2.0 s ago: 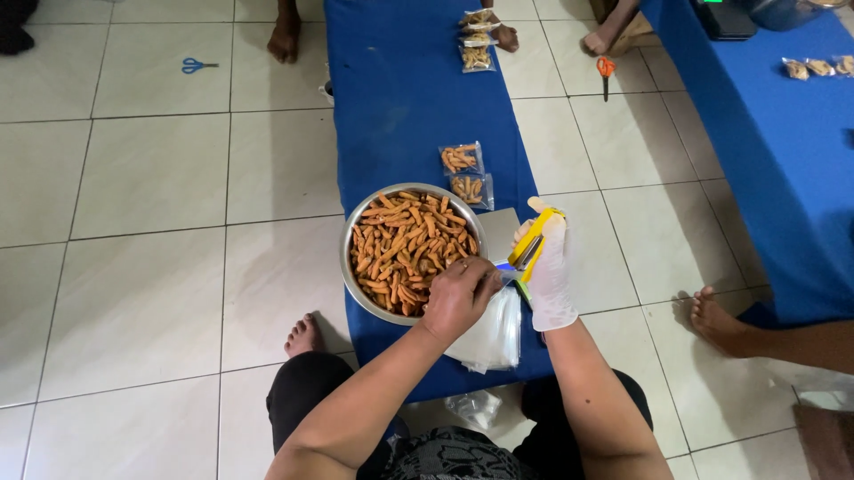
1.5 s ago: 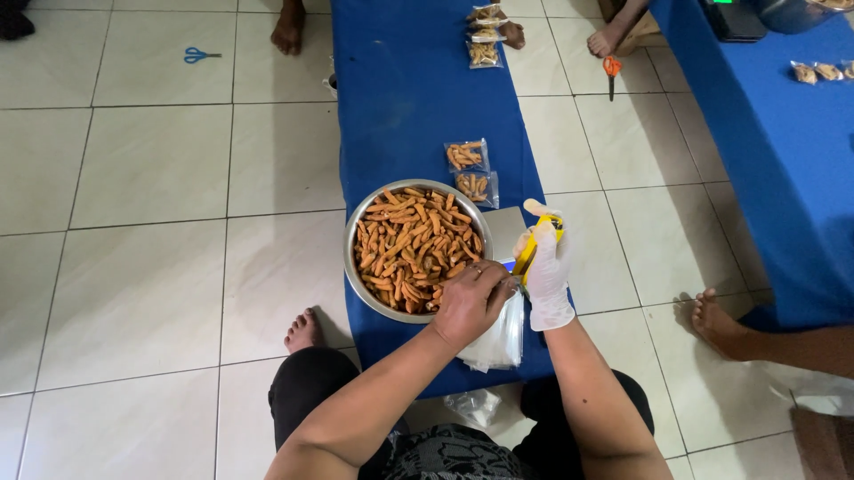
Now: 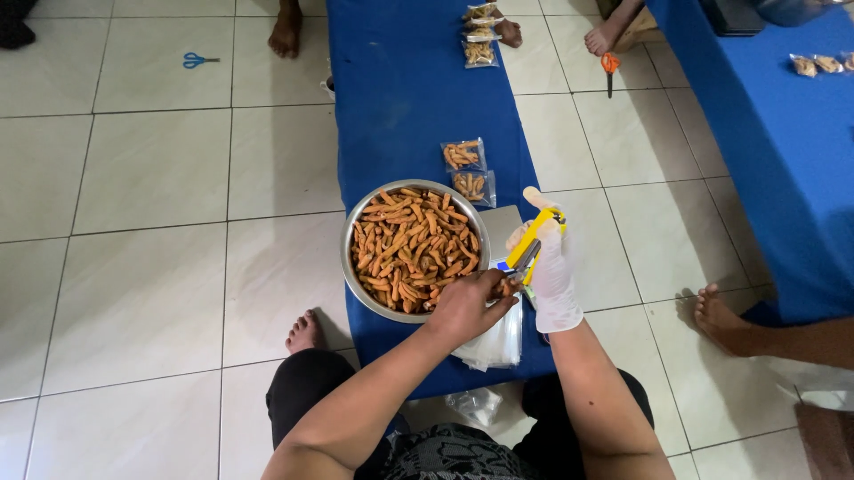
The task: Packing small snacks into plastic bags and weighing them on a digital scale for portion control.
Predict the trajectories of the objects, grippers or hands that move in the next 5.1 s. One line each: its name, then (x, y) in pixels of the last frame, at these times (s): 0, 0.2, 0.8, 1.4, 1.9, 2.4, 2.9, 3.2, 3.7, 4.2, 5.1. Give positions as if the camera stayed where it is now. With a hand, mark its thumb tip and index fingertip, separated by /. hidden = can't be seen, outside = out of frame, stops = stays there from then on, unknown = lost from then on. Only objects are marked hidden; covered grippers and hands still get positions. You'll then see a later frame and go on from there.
yellow stapler: (532, 244) (530, 248) (547, 239) (533, 285) (546, 295) stops
small clear bag filled with snack sticks: (506, 285) (509, 288) (510, 285) (481, 248) (490, 257) (520, 198) (469, 178) stops
left hand: (510, 302)/(503, 280) (514, 304)/(504, 284) (515, 302)/(505, 281) (484, 259)/(478, 246) (493, 274)/(480, 258) (435, 233)/(436, 218) (449, 261)/(453, 246) (494, 336)/(496, 313) (490, 346)/(485, 308) (492, 334)/(478, 299) (466, 308)/(468, 312)
right hand: (553, 216)/(537, 194) (551, 218)/(534, 196) (573, 197)/(542, 195) (517, 278)/(536, 266) (508, 254)/(508, 249) (538, 192)/(539, 194) (532, 215)/(534, 205) (543, 264)/(537, 259) (541, 278)/(538, 273) (528, 287)/(528, 269) (491, 323)/(489, 318)

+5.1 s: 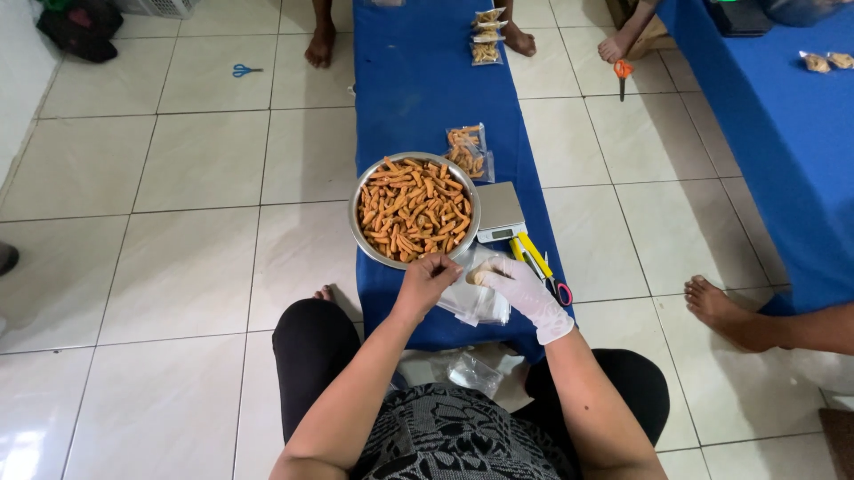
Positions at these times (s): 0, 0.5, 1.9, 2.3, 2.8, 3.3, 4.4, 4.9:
small clear plastic bag: (467, 275) (471, 272) (454, 251) (450, 254) (450, 253) (454, 256) (456, 229) (451, 207)
left hand: (456, 269)/(458, 274) (468, 266)/(466, 259) (450, 237)/(449, 232) (445, 240)/(439, 248) (442, 254)/(441, 245) (446, 252)/(438, 256) (458, 236)/(458, 214) (443, 193)/(431, 209)
right hand: (477, 281)/(475, 277) (492, 253)/(489, 248) (460, 241)/(458, 236) (459, 243)/(464, 210) (451, 252)/(453, 244) (458, 258)/(456, 224) (475, 239)/(480, 230) (468, 217)/(467, 206)

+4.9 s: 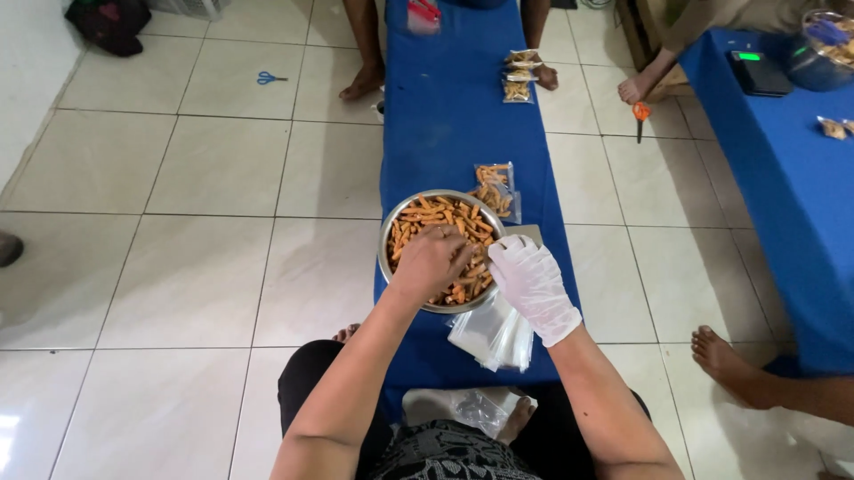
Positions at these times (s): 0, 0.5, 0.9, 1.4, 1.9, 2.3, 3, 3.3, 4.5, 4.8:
small clear plastic bag: (478, 256) (442, 235) (413, 210) (399, 222) (425, 223) (430, 235) (463, 240) (462, 241) (444, 232) (437, 229)
left hand: (474, 246)/(459, 258) (418, 228)/(430, 219) (382, 209)/(390, 207) (388, 212)/(396, 205) (409, 211)/(423, 222) (414, 219)/(430, 219) (451, 237)/(462, 226) (447, 241)/(456, 228) (427, 225)/(442, 206) (422, 228)/(433, 206)
right hand: (492, 265)/(492, 254) (460, 256)/(463, 214) (421, 292)/(407, 268) (458, 259)/(449, 237) (456, 279)/(454, 237) (462, 259)/(463, 244) (463, 234)/(468, 215) (461, 235)/(461, 219) (459, 255)/(464, 233) (446, 269)/(449, 239)

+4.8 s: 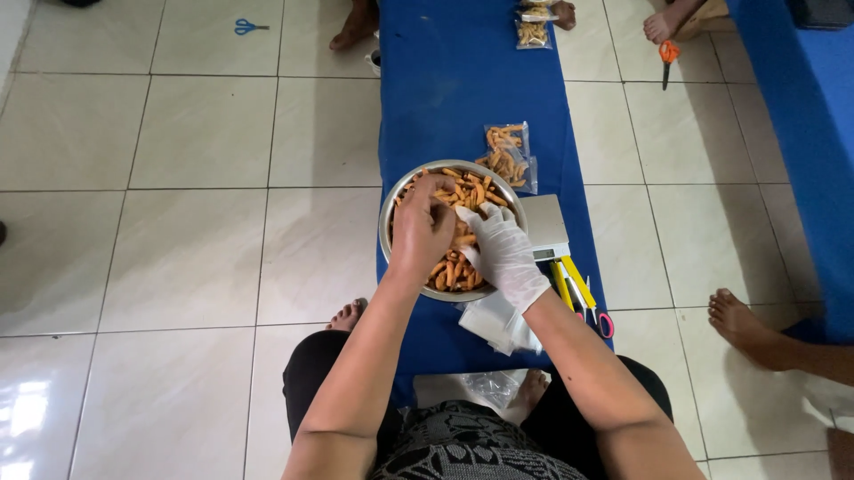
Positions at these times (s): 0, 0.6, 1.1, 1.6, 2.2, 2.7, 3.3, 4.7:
small clear plastic bag: (456, 213) (458, 219) (474, 226) (489, 227) (490, 229) (492, 227) (491, 215) (495, 241)
left hand: (439, 211)/(452, 187) (437, 208)/(456, 208) (457, 211)/(468, 194) (478, 220)/(489, 201) (469, 218)/(487, 221) (474, 218)/(490, 208) (473, 217)/(481, 183) (484, 258)/(484, 228)
right hand: (463, 247)/(465, 214) (471, 231)/(470, 222) (491, 228)/(489, 211) (503, 232)/(497, 214) (502, 223)/(500, 204) (501, 215)/(497, 208) (503, 202)/(500, 177) (496, 220)/(490, 212)

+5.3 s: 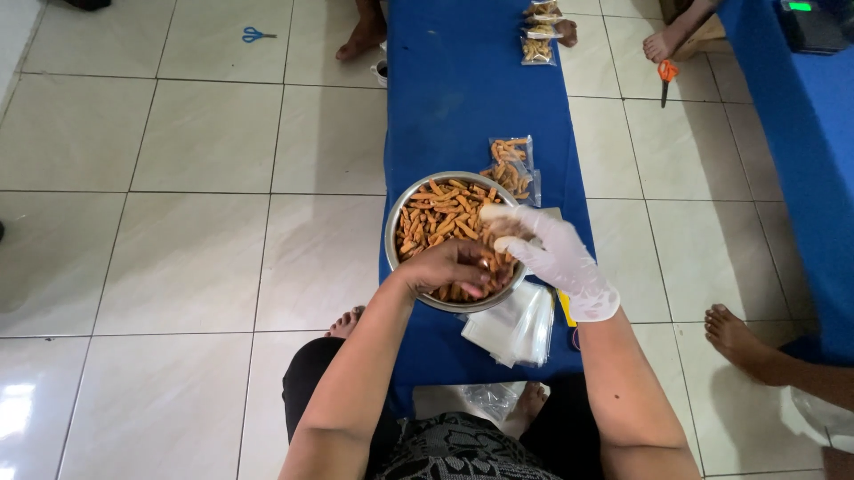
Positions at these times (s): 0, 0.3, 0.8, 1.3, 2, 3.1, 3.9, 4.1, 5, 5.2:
small clear plastic bag: (496, 253) (495, 233) (483, 217) (445, 208) (461, 217) (498, 234) (489, 227) (491, 245) (499, 240) (500, 242)
left hand: (487, 280)/(498, 260) (486, 262)/(492, 240) (478, 251)/(477, 223) (452, 242)/(435, 202) (454, 249)/(448, 209) (472, 265)/(484, 223) (481, 263)/(485, 233) (486, 270)/(494, 252) (473, 242)/(475, 213) (487, 255)/(485, 222)
right hand: (492, 244)/(488, 221) (498, 246)/(506, 199) (509, 223)/(513, 202) (463, 265)/(457, 236) (460, 258)/(464, 243) (517, 237)/(509, 211) (529, 214)/(521, 198) (505, 225)/(511, 194) (509, 225)/(509, 216) (506, 228)/(502, 218)

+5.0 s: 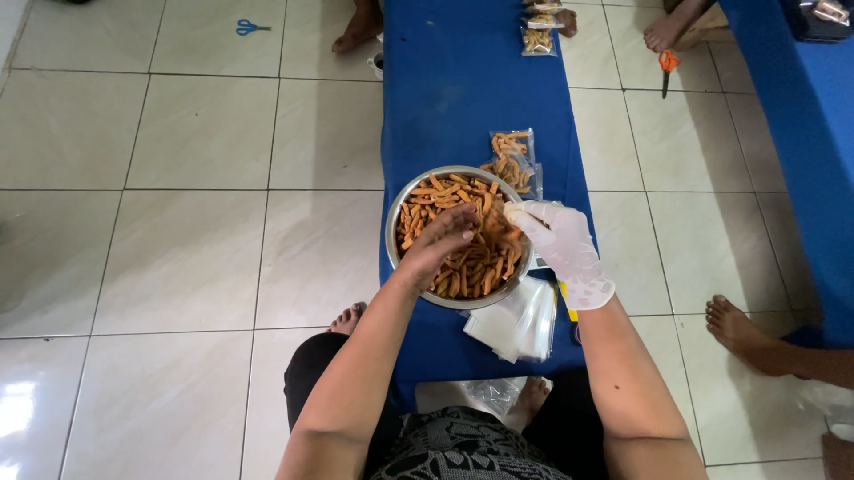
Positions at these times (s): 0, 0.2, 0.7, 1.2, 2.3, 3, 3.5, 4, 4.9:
small clear plastic bag: (498, 232) (499, 234) (493, 242) (491, 241) (495, 234) (554, 210) (548, 222) stops
left hand: (472, 234)/(473, 205) (486, 247)/(483, 214) (482, 242)/(482, 238) (479, 229)/(483, 233) (476, 222)/(482, 237) (418, 191)/(430, 181) stops
right hand: (508, 216)/(508, 208) (505, 220)/(501, 210) (501, 221)/(495, 209) (500, 226)/(495, 222) (498, 223)/(501, 213) (582, 205)/(580, 203) (600, 211)/(610, 200) (586, 232)/(594, 229) (589, 200)/(596, 209)

